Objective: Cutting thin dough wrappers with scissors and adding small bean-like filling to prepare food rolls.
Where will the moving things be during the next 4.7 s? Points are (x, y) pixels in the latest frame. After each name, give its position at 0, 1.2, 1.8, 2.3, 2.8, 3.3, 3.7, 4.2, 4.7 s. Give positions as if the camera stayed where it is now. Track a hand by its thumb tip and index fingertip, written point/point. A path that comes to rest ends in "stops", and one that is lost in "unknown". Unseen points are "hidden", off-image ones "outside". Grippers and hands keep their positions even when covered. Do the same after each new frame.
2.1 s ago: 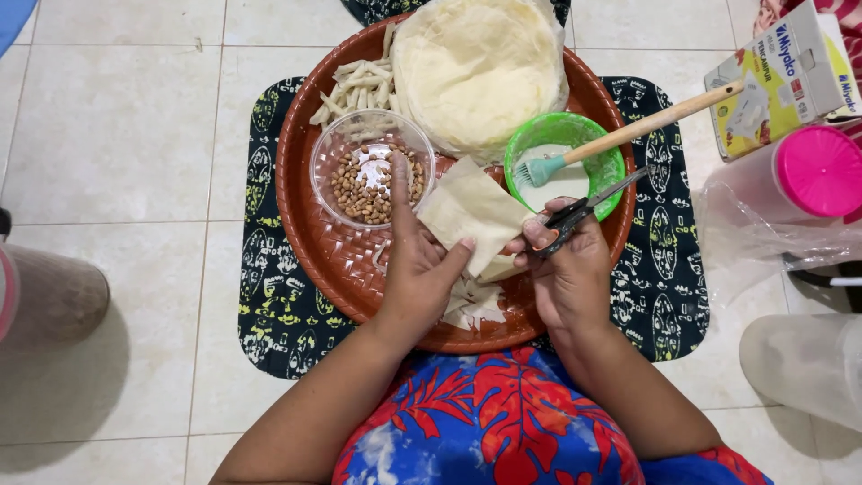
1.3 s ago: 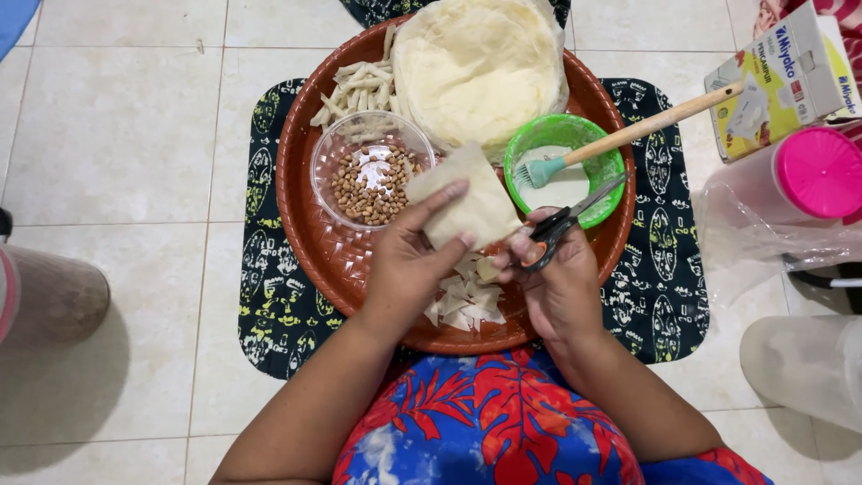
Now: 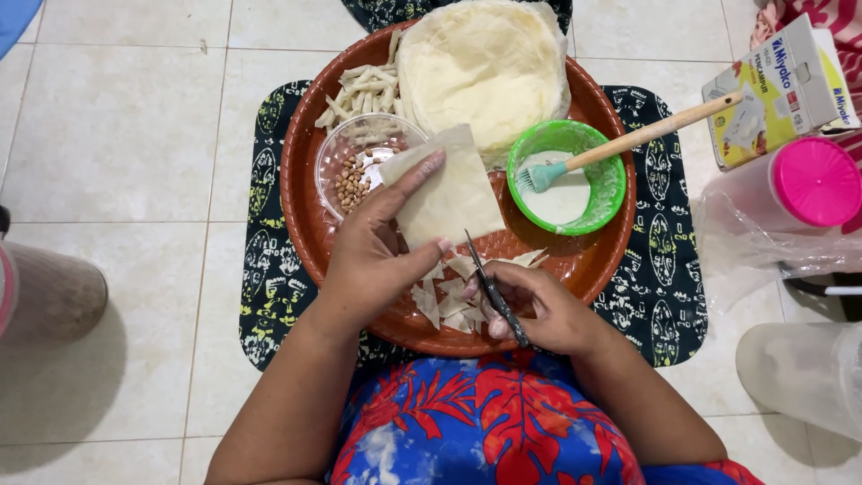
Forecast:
black-handled scissors: (490, 287) (490, 286) (489, 285) (489, 281) (490, 276) (495, 273) (495, 271) stops
folded thin dough wrapper: (448, 193) (454, 197) (457, 195) (453, 190) (464, 201) (471, 209) (475, 213) (478, 224) (473, 237)
left hand: (450, 247)/(437, 157) (455, 259)/(433, 155) (458, 257)/(434, 154) (456, 258)/(427, 147) (459, 265)/(437, 152) (467, 276)/(450, 164) (471, 278)/(457, 170) (479, 286)/(466, 175) (481, 293)/(469, 180)
right hand: (488, 330)/(473, 297) (489, 337)/(471, 298) (486, 336)/(470, 296) (490, 331)/(479, 300) (491, 329)/(476, 293) (494, 323)/(481, 290) (491, 322)/(482, 291) (495, 317)/(483, 279) (493, 312)/(484, 280)

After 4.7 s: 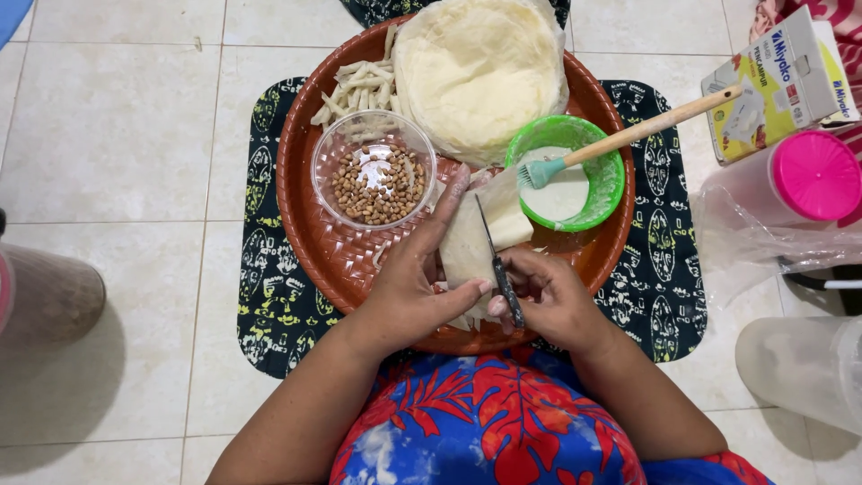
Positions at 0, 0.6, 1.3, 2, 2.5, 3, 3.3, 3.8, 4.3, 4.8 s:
black-handled scissors: (498, 264) (494, 264) (533, 237) (541, 243) (570, 234) (561, 230) (560, 231) (565, 234) stops
folded thin dough wrapper: (471, 236) (453, 254) (473, 267) (461, 263) (481, 269) (486, 278) stops
left hand: (480, 292)/(467, 178) (465, 303)/(436, 182) (482, 314)/(457, 199) (460, 257)/(458, 253) (473, 272)/(476, 266) (478, 276)/(484, 274) (480, 279)/(485, 278) (480, 281)/(484, 278) (505, 276)/(495, 236) (483, 274)/(480, 238)
right hand: (493, 311)/(484, 279) (493, 308)/(484, 278) (492, 277)/(506, 240) (521, 292)/(518, 247) (519, 274)/(533, 235) (522, 277)/(525, 242) (521, 276)/(523, 243) (521, 282)/(528, 246) (518, 276)/(530, 242) (520, 271)/(537, 239)

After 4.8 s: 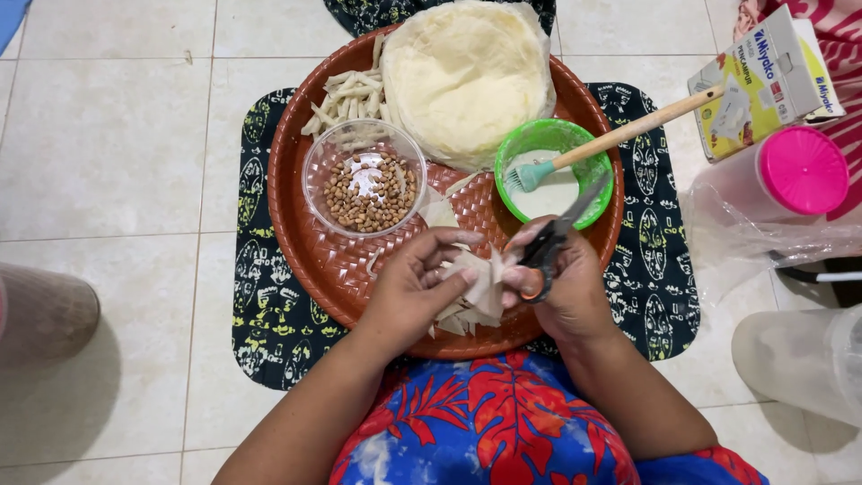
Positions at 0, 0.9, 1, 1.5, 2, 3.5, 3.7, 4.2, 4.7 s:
black-handled scissors: (556, 234) (586, 213) (580, 212) (528, 278) (507, 301) (497, 297) (496, 296) (497, 295) (507, 254)
folded thin dough wrapper: (481, 280) (483, 267) (482, 265) (441, 228) (443, 256) (457, 269) (458, 269) (454, 273) (456, 293)
left hand: (473, 276)/(469, 240) (458, 303)/(438, 276) (455, 295)/(456, 275) (427, 256)/(439, 214) (430, 277)/(463, 231) (440, 291)/(473, 247) (439, 293)/(473, 246) (442, 296)/(480, 242) (440, 311)/(485, 220)
right hand: (509, 272)/(525, 240) (533, 258)/(551, 221) (530, 255)/(547, 220) (523, 327)/(512, 290) (512, 346)/(508, 309) (506, 344)/(503, 311) (505, 341)/(509, 313) (507, 342)/(511, 312) (487, 312)/(479, 260)

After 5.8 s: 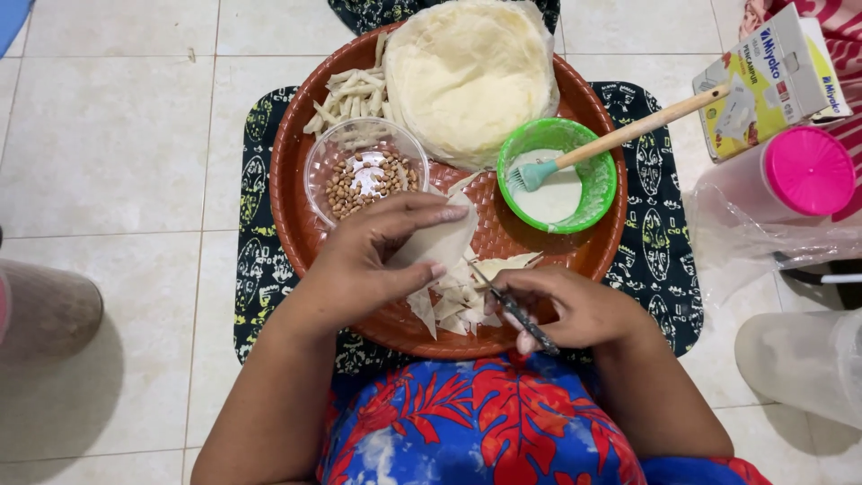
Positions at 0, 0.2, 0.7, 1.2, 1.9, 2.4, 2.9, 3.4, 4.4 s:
black-handled scissors: (509, 304) (500, 300) (496, 297) (494, 290) (493, 288) (528, 263) (549, 209) (544, 236) (498, 293)
folded thin dough wrapper: (440, 241) (450, 245) (446, 243) (451, 249) (451, 253) (452, 269) (466, 255) (451, 228) (460, 249)
left hand: (433, 276)/(460, 218) (443, 283)/(470, 227) (441, 282)/(474, 225) (446, 289)/(482, 230) (448, 296)/(485, 233) (433, 305)/(465, 232) (445, 278)/(463, 198) (440, 264)/(460, 221) (447, 287)/(472, 228)
right hand: (518, 354)/(496, 313) (507, 351)/(486, 314) (506, 347)/(494, 313) (505, 338)/(491, 310) (505, 333)/(493, 310) (522, 308)/(516, 271) (507, 245)/(520, 205) (524, 279)/(517, 238) (510, 343)/(514, 313)

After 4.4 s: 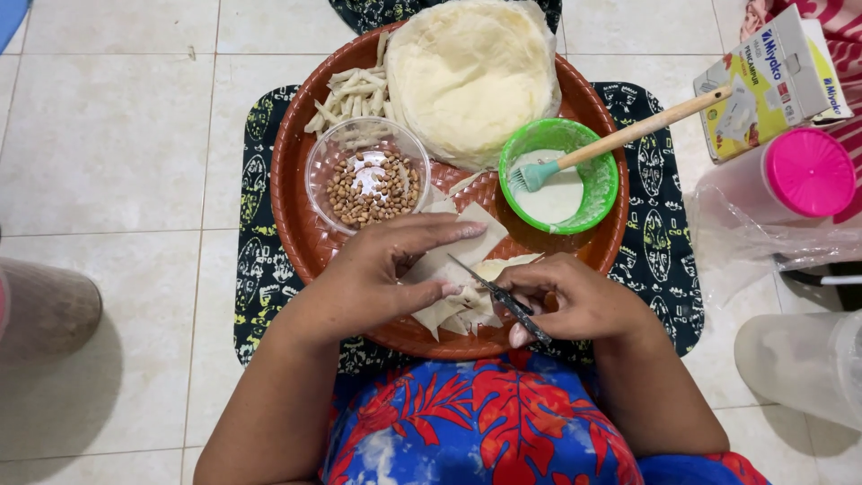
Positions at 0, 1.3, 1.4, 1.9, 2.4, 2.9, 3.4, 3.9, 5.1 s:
black-handled scissors: (498, 294) (532, 257) (527, 250) (530, 253) (563, 254) (593, 209) (531, 267) (516, 292) (524, 281)
folded thin dough wrapper: (461, 249) (442, 283) (446, 289) hidden hidden hidden hidden hidden hidden
thin dough wrapper strip: hidden (447, 224) (447, 224) (456, 234) (498, 263) (512, 249) (466, 233) (452, 247) (457, 252)
left hand: (448, 287)/(473, 229) (421, 282)/(448, 263) (431, 263)/(449, 239) (442, 232)/(464, 205) (481, 249)/(503, 212) (506, 275)/(486, 199) (449, 260)/(451, 247) (420, 270)/(445, 250) (443, 277)/(464, 248)
right hand: (510, 343)/(514, 313) (531, 295)/(531, 273) (529, 289)/(524, 264) (524, 292)/(519, 264) (503, 277)/(531, 214) (522, 232)/(561, 203) (510, 307)/(509, 265) (514, 342)/(509, 298) (518, 317)/(519, 291)

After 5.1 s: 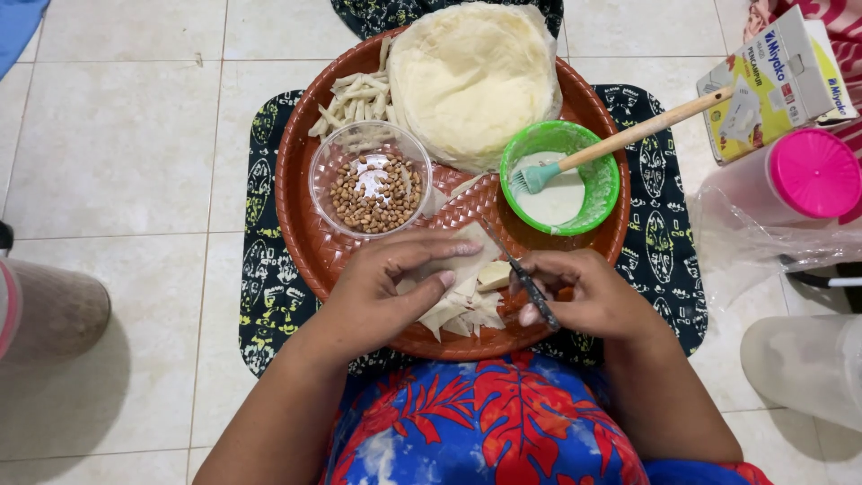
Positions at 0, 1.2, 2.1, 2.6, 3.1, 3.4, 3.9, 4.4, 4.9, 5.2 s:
black-handled scissors: (527, 284) (515, 299) (510, 298) (543, 251) (560, 214) (552, 230) (514, 300) (511, 298) stops
thin dough wrapper strip: (459, 255) (469, 254) (477, 264) (455, 278) (481, 276) (470, 254) (464, 256) (462, 264) stops
left hand: (445, 280)/(466, 251) (443, 292)/(484, 239) (454, 303)/(493, 249) (443, 291)/(475, 210) (457, 292)/(474, 240) (443, 280)/(477, 251) (451, 289)/(477, 239) (450, 294)/(479, 240) (448, 304)/(490, 243) (441, 306)/(487, 240)
right hand: (520, 320)/(522, 294) (531, 352)/(508, 315) (527, 343)/(510, 316) (527, 302)/(523, 265) (517, 253)/(532, 215) (521, 273)/(530, 222) (517, 355)/(518, 315) (516, 351)/(519, 315) (523, 347)/(514, 314) (527, 342)/(510, 317)

